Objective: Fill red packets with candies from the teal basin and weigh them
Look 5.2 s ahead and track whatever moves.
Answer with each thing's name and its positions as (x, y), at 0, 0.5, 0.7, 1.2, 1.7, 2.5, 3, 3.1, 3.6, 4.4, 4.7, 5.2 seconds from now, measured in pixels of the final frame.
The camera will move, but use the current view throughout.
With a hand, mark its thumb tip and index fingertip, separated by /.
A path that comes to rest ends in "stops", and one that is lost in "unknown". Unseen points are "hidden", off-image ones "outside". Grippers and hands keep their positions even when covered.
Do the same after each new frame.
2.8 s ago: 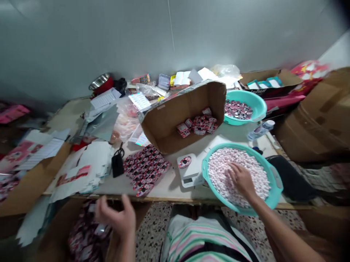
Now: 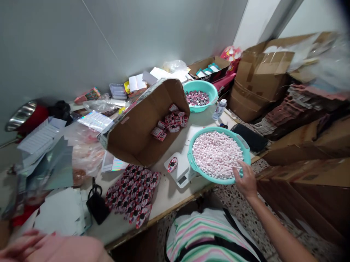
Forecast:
red candy packet: (172, 165) (172, 165) (172, 165) (172, 165) (172, 165) (172, 165) (162, 181) (162, 186) (177, 207) (196, 194) (205, 189) (203, 188)
right hand: (233, 170)/(235, 162) (223, 157)/(226, 151) (217, 157)/(221, 151) (217, 153)/(217, 151) (220, 152)/(219, 149) (230, 156)/(225, 153) (223, 156)/(219, 155) (224, 157)/(219, 156) (223, 160)/(220, 157) (215, 165)/(214, 163) (215, 168)/(215, 167) (221, 156)/(221, 157)

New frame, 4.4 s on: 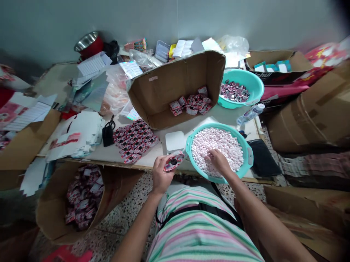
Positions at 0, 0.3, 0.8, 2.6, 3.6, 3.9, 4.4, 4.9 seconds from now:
red candy packet: (174, 162) (184, 162) (182, 160) (187, 151) (210, 161) (214, 162) (214, 161) (216, 160)
left hand: (174, 165)/(174, 155) (184, 166)/(184, 156) (184, 163)/(184, 154) (184, 155)/(186, 145) (212, 167)/(211, 157) (215, 168)/(217, 158) (217, 167)/(217, 158) (219, 165)/(218, 154)
right hand: (206, 156)/(207, 155) (205, 158)/(205, 158) (216, 151)/(216, 153) unknown

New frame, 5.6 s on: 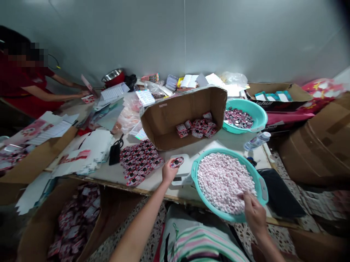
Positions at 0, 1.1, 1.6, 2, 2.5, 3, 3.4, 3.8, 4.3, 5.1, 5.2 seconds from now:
left hand: (178, 167)/(176, 159) (154, 199)/(150, 197) (145, 194)/(146, 195) unknown
right hand: (245, 194)/(239, 196) (236, 194)/(234, 196) (239, 191)/(238, 188) (217, 184)/(220, 177) (213, 178)/(214, 179) (214, 178)/(218, 179) (202, 167)/(206, 166) (174, 158)/(178, 159) stops

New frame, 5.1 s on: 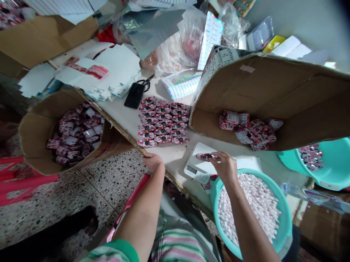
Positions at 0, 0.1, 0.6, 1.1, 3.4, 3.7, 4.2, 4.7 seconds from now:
right hand: (211, 157)/(210, 155) (213, 157)/(211, 155) (219, 157)/(219, 156) (212, 157)/(211, 157) (257, 204)/(249, 198) (252, 210)/(256, 203) (260, 204)/(254, 199) (255, 205)/(252, 199)

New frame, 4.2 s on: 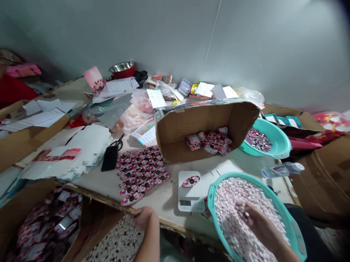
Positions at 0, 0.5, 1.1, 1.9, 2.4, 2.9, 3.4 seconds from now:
left hand: (137, 214)/(133, 215) (141, 208)/(137, 216) (139, 211)/(137, 217) (137, 213)/(138, 217) stops
right hand: (245, 207)/(241, 204) (246, 210)/(243, 206) (223, 196)/(220, 195) (195, 182)/(194, 181) (195, 182)/(193, 181) (198, 182)/(197, 180) (198, 181)/(199, 181)

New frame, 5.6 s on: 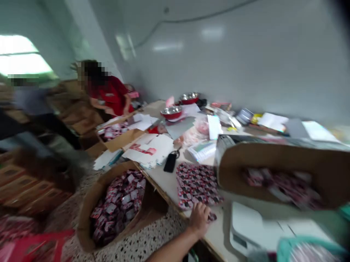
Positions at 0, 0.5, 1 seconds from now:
left hand: (211, 224)/(211, 215) (208, 209)/(209, 199) (200, 198)/(196, 183)

